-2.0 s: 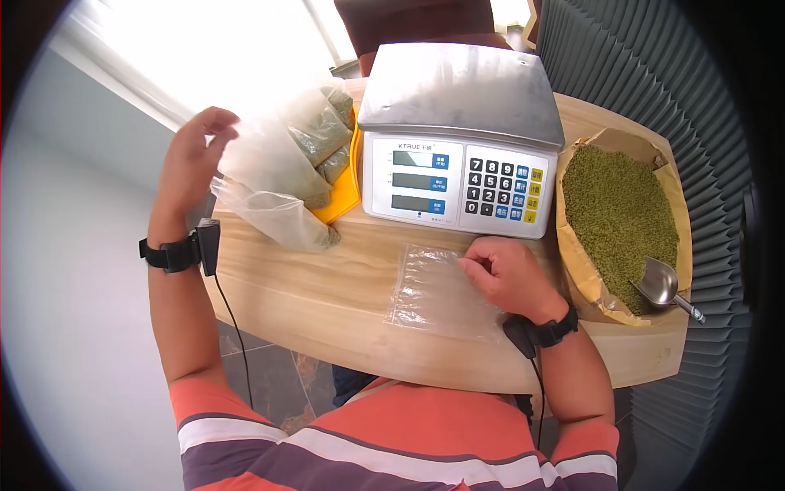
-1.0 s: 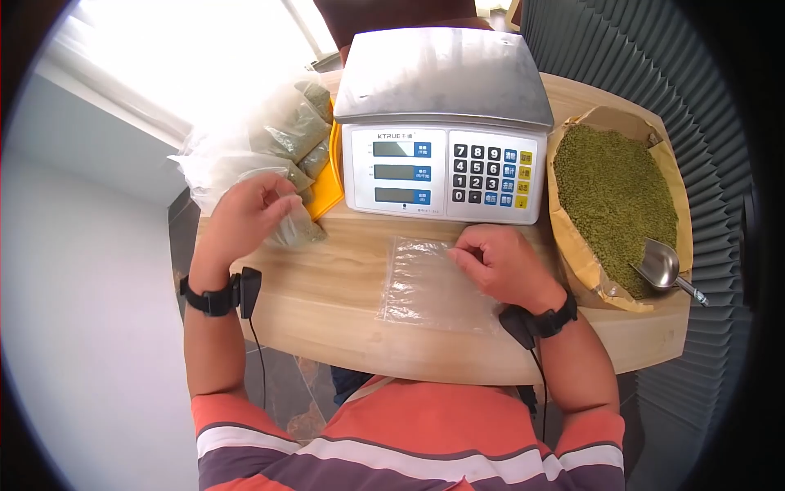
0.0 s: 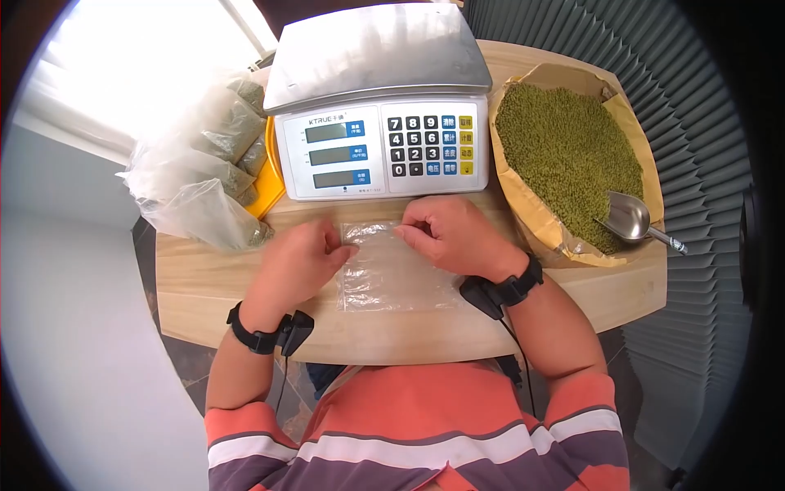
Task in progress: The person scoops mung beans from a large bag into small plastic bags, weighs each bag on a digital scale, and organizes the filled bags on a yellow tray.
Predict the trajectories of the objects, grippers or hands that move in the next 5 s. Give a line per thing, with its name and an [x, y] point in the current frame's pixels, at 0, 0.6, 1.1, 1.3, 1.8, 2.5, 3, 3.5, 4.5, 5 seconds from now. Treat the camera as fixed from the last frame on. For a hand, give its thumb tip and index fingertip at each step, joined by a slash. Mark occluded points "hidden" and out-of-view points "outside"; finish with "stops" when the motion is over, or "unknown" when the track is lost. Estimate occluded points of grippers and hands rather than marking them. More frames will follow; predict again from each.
small clear zip bag: [395, 269] [395, 269] [395, 275] [400, 287] [349, 242] [567, 139] [542, 160] [545, 160] [550, 164] [553, 151]
left hand: [347, 250]/[331, 248] [346, 251]/[339, 236] [352, 252]/[343, 238] [354, 267]/[345, 254] [278, 259]/[260, 256] [516, 162]/[500, 168] [543, 176]/[527, 184] [548, 179]/[531, 185] [540, 198]/[557, 184] [544, 179]/[569, 137]
right hand: [401, 233]/[414, 235] [402, 234]/[411, 234] [401, 241]/[411, 241] [400, 244]/[410, 244] [427, 202]/[428, 209] [603, 182]/[611, 134] [587, 231]/[596, 211] [594, 218]/[593, 203] [602, 217]/[595, 203] [665, 224]/[666, 212]

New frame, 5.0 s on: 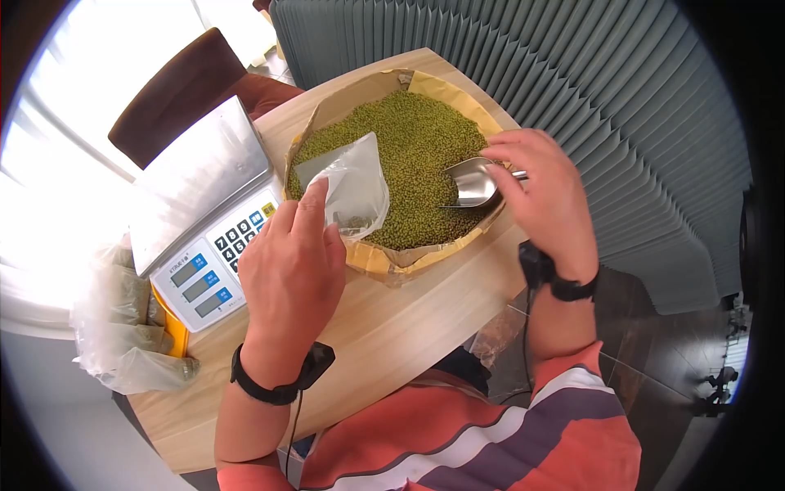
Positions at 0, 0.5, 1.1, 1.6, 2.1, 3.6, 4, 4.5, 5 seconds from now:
small clear zip bag: [346, 187] [327, 159] [332, 166] [322, 152] [339, 159] [365, 174] [369, 173] [373, 173] [356, 165]
metal scoop: [476, 182] [477, 182] [468, 143] [385, 202] [406, 193] [472, 172] [419, 219] [458, 198] [421, 168]
left hand: [326, 230]/[322, 182] [309, 196]/[301, 157] [289, 174]/[282, 185] [288, 173]/[281, 184] [312, 180]/[299, 192] [331, 175]/[326, 181] [333, 178]/[328, 186] [341, 178]/[336, 177] [352, 186]/[348, 170]
right hand: [494, 171]/[489, 158] [515, 173]/[519, 174] [512, 133]/[507, 126] [426, 194]/[421, 186] [458, 191]/[451, 183] [519, 159]/[515, 152] [456, 207]/[452, 199] [508, 183]/[501, 179] [480, 164]/[479, 162]

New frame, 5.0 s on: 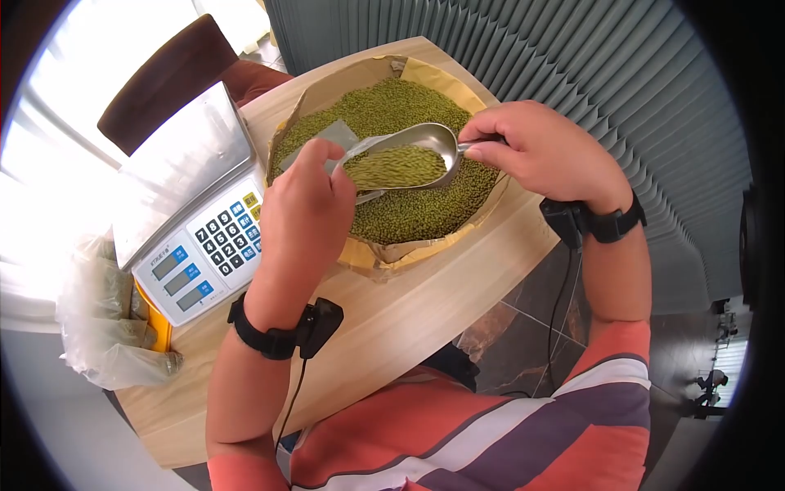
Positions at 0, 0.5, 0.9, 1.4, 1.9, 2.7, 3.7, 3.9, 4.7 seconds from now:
small clear zip bag: [341, 153] [360, 165] [350, 160] [339, 157] [356, 121] [287, 172] [107, 154] [128, 155] [133, 153]
metal scoop: [411, 157] [472, 154] [468, 183] stops
left hand: [337, 175]/[332, 159] [329, 173]/[323, 156] [327, 186]/[332, 178] [335, 199]/[326, 196] [288, 89]/[272, 82] [185, 198]/[168, 105] [45, 160]/[41, 128] [69, 160]/[60, 133] [248, 308]/[256, 323]
right hand: [474, 155]/[473, 153] [522, 151]/[522, 143] [506, 179]/[510, 175] [415, 150]/[414, 149] [428, 70]/[438, 58] [296, 116]/[342, 95] [100, 92]/[118, 86] [126, 99]/[136, 96] [251, 329]/[258, 325]

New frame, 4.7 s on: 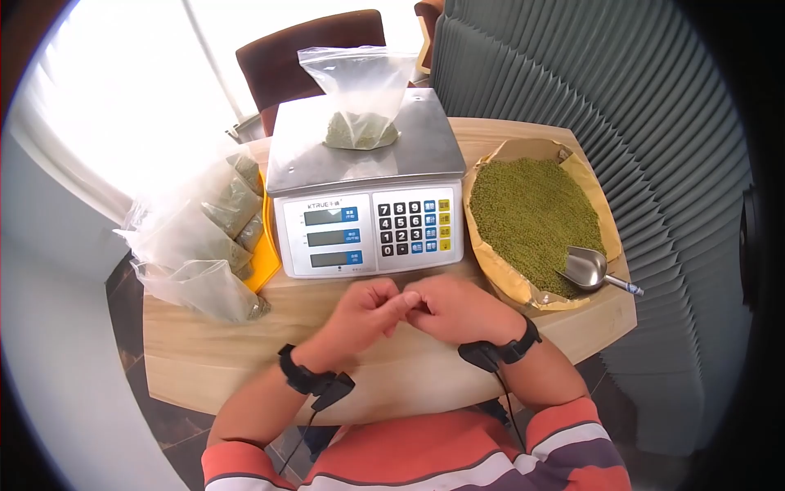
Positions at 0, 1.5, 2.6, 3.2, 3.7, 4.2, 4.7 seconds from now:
left hand: [411, 294]/[404, 310] [408, 322]/[407, 327] [408, 324]/[408, 326] [410, 322]/[407, 327] [408, 324]/[408, 326] [413, 327]/[411, 328] [353, 37]/[345, 14]

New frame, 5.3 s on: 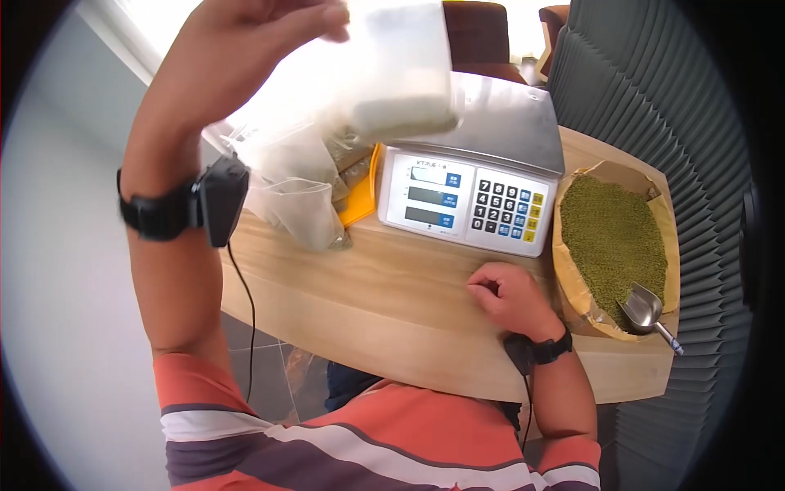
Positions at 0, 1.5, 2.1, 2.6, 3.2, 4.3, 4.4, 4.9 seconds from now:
small clear zip bag: [395, 68] [271, 220] stops
left hand: [334, 20]/[338, 24] [244, 201]/[247, 175] [463, 309]/[460, 298] [466, 285]/[464, 284] [466, 286]/[464, 285] [462, 280]/[459, 280] stops

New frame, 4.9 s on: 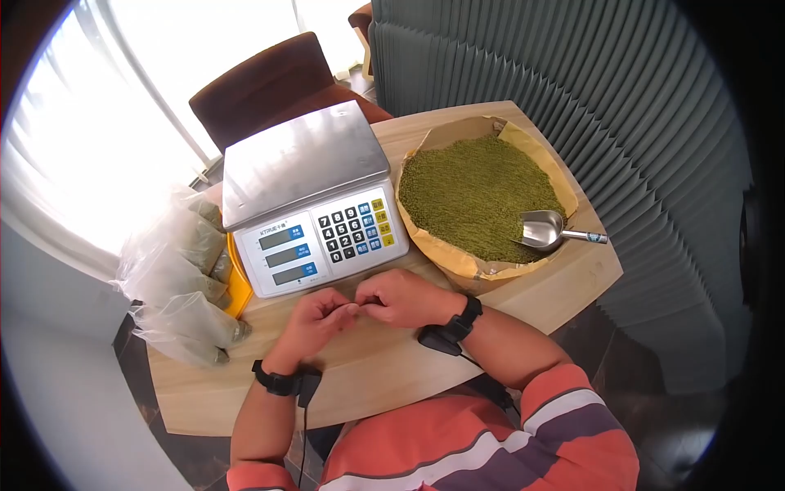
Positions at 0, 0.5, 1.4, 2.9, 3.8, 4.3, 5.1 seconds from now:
small clear zip bag: [178, 338] [178, 338] [178, 338] [178, 338] [305, 314] [415, 235] [509, 178]
left hand: [353, 307]/[351, 312] [352, 308]/[350, 313] [353, 311]/[352, 313] [149, 349]/[147, 337] [285, 325]/[271, 321] [488, 162]/[470, 164] [364, 315]/[361, 314]
right hand: [367, 308]/[362, 305] [379, 324]/[377, 310] [422, 250]/[421, 246] [420, 250]/[424, 249] [371, 350]/[355, 270] [498, 251]/[442, 224] [529, 156]/[528, 144]

